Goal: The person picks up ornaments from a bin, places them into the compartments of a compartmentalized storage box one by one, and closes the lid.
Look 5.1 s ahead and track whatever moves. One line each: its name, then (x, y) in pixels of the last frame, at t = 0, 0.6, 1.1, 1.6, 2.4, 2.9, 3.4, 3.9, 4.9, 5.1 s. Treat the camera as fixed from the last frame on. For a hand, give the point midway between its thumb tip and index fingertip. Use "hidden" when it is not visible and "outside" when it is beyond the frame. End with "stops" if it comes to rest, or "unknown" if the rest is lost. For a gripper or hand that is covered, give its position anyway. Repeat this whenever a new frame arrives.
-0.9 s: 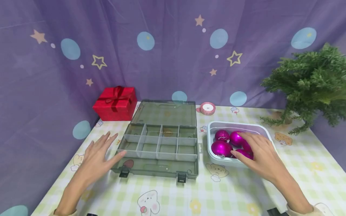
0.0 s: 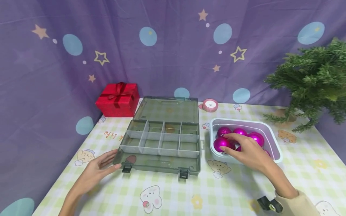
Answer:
shiny magenta ball ornament: (223, 145) (223, 144) (217, 134) (205, 126) (192, 124) (192, 124) (188, 131) stops
right hand: (218, 143) (218, 141) (214, 132) (203, 124) (189, 121) (188, 122) (190, 121) (207, 120) (246, 127) (247, 130)

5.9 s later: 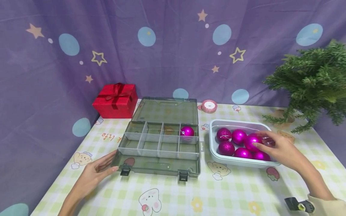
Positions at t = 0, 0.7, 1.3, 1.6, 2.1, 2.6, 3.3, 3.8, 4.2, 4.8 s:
shiny magenta ball ornament: (253, 143) (251, 142) (243, 136) (235, 133) (219, 128) (206, 125) (187, 124) (177, 123) (173, 123) (172, 132)
right hand: (249, 139) (246, 141) (240, 135) (232, 132) (216, 127) (203, 124) (184, 122) (173, 122) (169, 122) (172, 121)

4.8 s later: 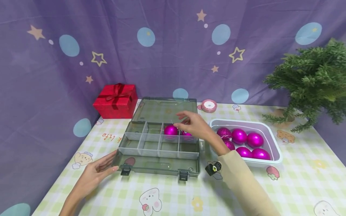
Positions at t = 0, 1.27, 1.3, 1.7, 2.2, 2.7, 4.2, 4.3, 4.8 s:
shiny magenta ball ornament: (239, 136) (239, 136) (239, 136) (239, 136) (239, 136) (236, 136) (234, 129) (233, 129) (226, 123)
right hand: (171, 121) (223, 124) (224, 124) (235, 128) (236, 131) (231, 135) (230, 128) (230, 127) (223, 122)

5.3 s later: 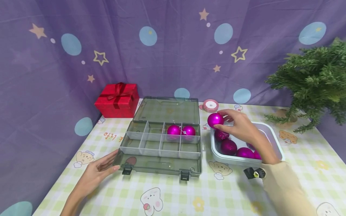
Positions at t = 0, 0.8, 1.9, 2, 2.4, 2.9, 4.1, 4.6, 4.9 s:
shiny magenta ball ornament: (216, 121) (190, 119) (166, 121) (164, 121) (157, 121) (154, 130) stops
right hand: (212, 120) (187, 118) (162, 120) (160, 120) (153, 120) (152, 120) (206, 123) (220, 126) (221, 129)

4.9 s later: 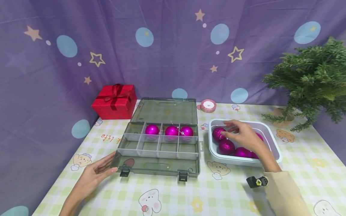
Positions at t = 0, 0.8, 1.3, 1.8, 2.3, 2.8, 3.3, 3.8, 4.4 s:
glittery magenta ball ornament: (219, 134) (219, 134) (219, 134) (220, 130) (220, 127) (219, 125) (209, 122) (193, 121) (175, 119)
right hand: (219, 129) (214, 132) (214, 131) (216, 128) (217, 125) (215, 123) (205, 119) (190, 119) (172, 118)

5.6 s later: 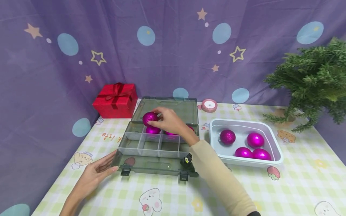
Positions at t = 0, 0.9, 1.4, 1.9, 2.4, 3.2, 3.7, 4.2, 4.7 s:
glittery magenta ball ornament: (150, 119) (139, 122) (135, 130) stops
right hand: (146, 118) (134, 120) (136, 120) (146, 123) (168, 124) (212, 126) (224, 131) (224, 134) (222, 135)

